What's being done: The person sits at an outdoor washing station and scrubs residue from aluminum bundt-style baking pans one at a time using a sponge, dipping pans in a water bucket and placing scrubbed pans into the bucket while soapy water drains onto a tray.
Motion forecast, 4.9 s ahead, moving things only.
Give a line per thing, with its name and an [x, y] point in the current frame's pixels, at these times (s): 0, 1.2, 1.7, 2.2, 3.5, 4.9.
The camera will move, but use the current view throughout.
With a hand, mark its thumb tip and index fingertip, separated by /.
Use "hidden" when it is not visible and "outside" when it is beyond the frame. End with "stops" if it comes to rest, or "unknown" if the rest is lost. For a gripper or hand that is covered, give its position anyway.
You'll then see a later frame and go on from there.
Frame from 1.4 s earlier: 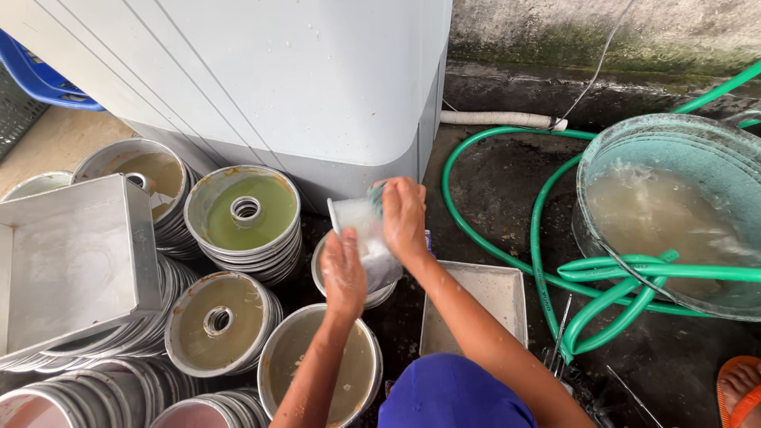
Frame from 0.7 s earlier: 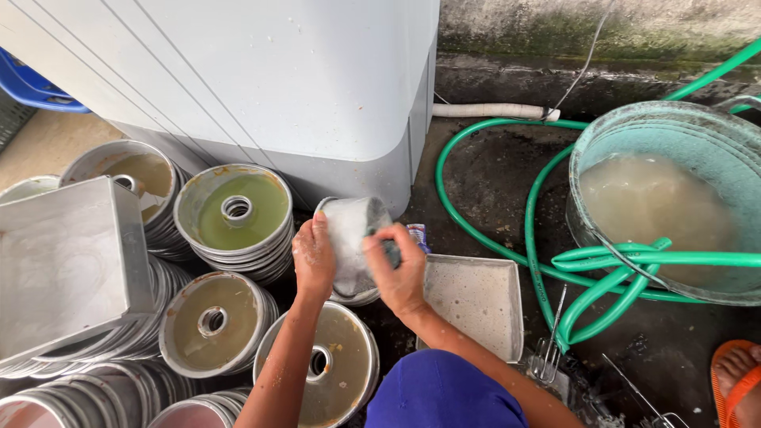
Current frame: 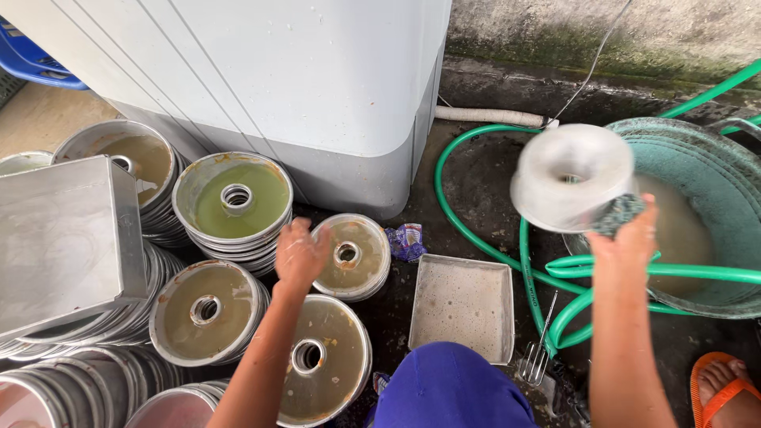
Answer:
aluminum bundt pan: [572, 177] [699, 207] stops
aluminum bundt pan: [347, 254] [347, 236] [332, 234] [329, 228] [375, 223] [418, 236]
green scrubbing sponge: [617, 214] [429, 308] [448, 321] [462, 326] [414, 300] [378, 271]
left hand: [328, 226]/[307, 221] [309, 261]/[312, 261] [286, 251]/[291, 255] [326, 233]/[314, 233] [351, 230]/[307, 201] [370, 234]/[363, 230]
right hand: [648, 192]/[629, 185] [444, 313]/[444, 295] [452, 341]/[459, 303] [463, 330]/[472, 302] [423, 283]/[412, 279] [370, 281]/[363, 257]

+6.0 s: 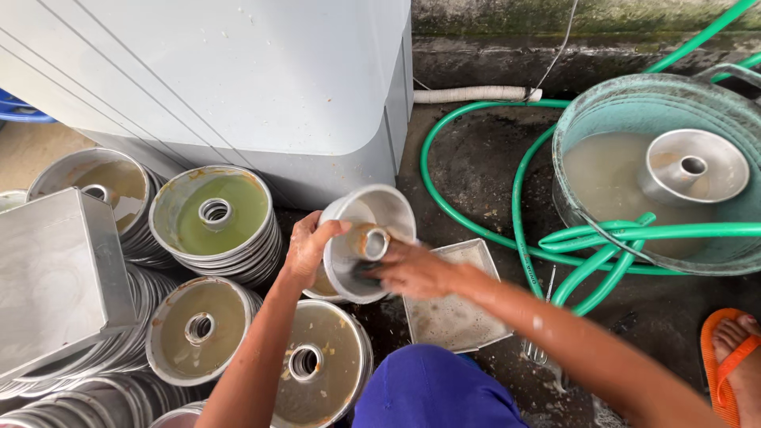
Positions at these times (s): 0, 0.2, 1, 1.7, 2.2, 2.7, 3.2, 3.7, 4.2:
aluminum bundt pan: [367, 243] [379, 264] [403, 229] [379, 215] [350, 247] [346, 235] [315, 228] [338, 240] [368, 256]
green scrubbing sponge: [367, 271] hidden hidden hidden hidden hidden hidden [332, 272] [397, 176]
left hand: [351, 227]/[352, 223] [359, 226]/[365, 233] [418, 232]/[384, 208] [402, 263]/[359, 212] [346, 241]/[328, 206] [316, 224]/[314, 203] [280, 204]/[280, 186] [316, 208]/[317, 209] [330, 219]/[323, 239]
right hand: [379, 280]/[357, 261] [396, 243]/[375, 236] [396, 222]/[404, 203] [388, 203]/[374, 206] [345, 242]/[349, 226] [327, 227]/[327, 216] [305, 266]/[292, 252] [322, 271]/[319, 252] [357, 210]/[373, 196]

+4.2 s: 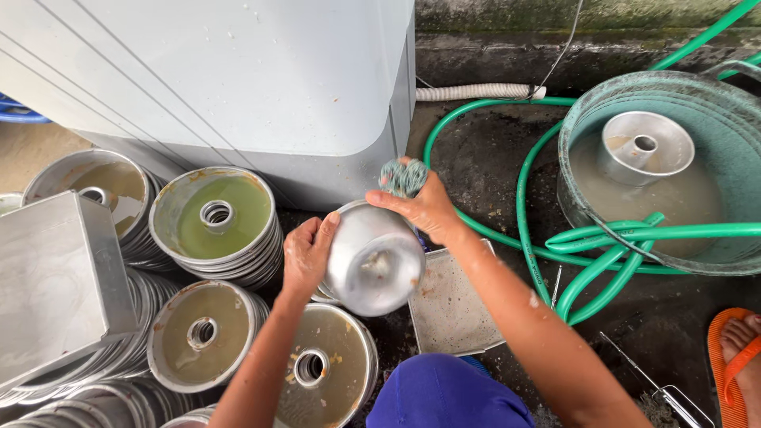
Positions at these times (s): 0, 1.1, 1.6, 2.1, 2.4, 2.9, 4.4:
aluminum bundt pan: [372, 258] [354, 212] [381, 233] [483, 168] [649, 142] [644, 148] [644, 148]
aluminum bundt pan: [358, 272] [358, 272] [358, 272] [358, 272] [358, 272] [342, 248] [274, 238]
green scrubbing sponge: [403, 177] [379, 215] [410, 237] [530, 215] [579, 209] [443, 318] [475, 304]
left hand: [333, 220]/[326, 240] [358, 214]/[359, 212] [376, 224]/[366, 213] [443, 251]/[446, 205] [310, 280]/[286, 271] [318, 288]/[310, 299] [307, 251]/[296, 258]
right hand: [363, 212]/[378, 197] [380, 223]/[378, 201] [399, 231]/[389, 226] [529, 182]/[528, 182] [607, 176]/[593, 183] [457, 332]/[448, 295] [468, 326]/[468, 291]

